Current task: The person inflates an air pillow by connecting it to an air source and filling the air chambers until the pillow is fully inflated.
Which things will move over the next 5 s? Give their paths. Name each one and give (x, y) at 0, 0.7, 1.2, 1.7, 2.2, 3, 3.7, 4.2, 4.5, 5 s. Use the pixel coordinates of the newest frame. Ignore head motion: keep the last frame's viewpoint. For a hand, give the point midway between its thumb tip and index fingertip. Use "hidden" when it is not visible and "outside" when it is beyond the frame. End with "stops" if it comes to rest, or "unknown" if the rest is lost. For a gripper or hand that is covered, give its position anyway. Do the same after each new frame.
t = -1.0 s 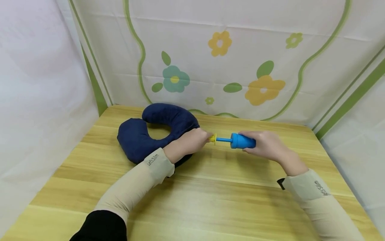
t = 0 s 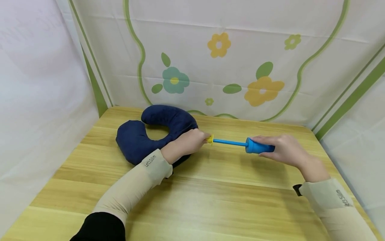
blue hand pump with yellow nozzle: (251, 145) (233, 143) (242, 143) (256, 145) (241, 142) (229, 142) (256, 144) (253, 143) (241, 142) (225, 140)
right hand: (258, 148) (234, 146) (244, 145) (264, 148) (241, 145) (229, 144) (264, 146) (257, 147) (241, 144) (224, 142)

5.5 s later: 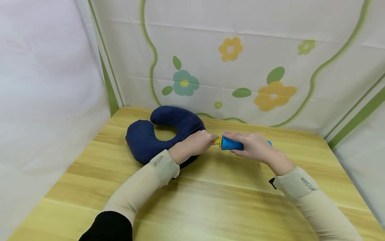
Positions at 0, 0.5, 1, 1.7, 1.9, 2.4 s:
left hand: (217, 144) (217, 143) (209, 143) (198, 141) (195, 139) (189, 135)

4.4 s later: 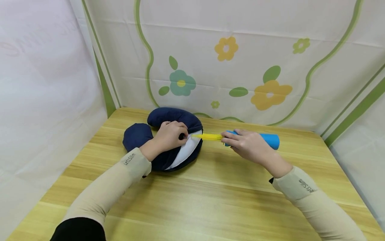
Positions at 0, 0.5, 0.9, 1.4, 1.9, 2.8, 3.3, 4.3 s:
blue hand pump with yellow nozzle: (236, 140) (236, 144) (239, 146) (252, 144) (271, 144) (290, 155) (292, 158) (292, 159)
right hand: (226, 144) (229, 147) (230, 147) (244, 141) (261, 137) (282, 141) (285, 143) (286, 144)

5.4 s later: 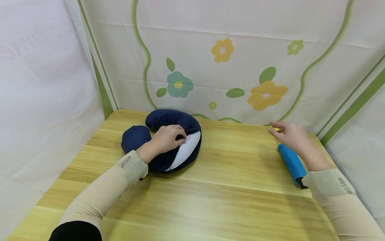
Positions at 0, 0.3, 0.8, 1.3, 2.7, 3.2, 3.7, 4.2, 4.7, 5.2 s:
right hand: (270, 126) (255, 128) (233, 138) (210, 135) (190, 136) (190, 134) (187, 135) stops

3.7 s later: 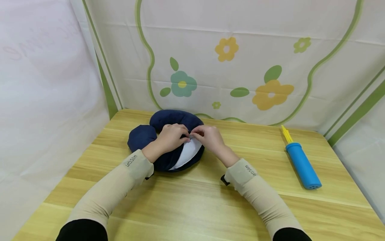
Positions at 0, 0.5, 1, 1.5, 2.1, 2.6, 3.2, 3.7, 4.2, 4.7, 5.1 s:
right hand: (191, 134) (191, 135) (190, 136) (190, 135) (191, 136) (192, 137) (193, 138) (192, 137) (192, 138) (193, 142) (195, 143)

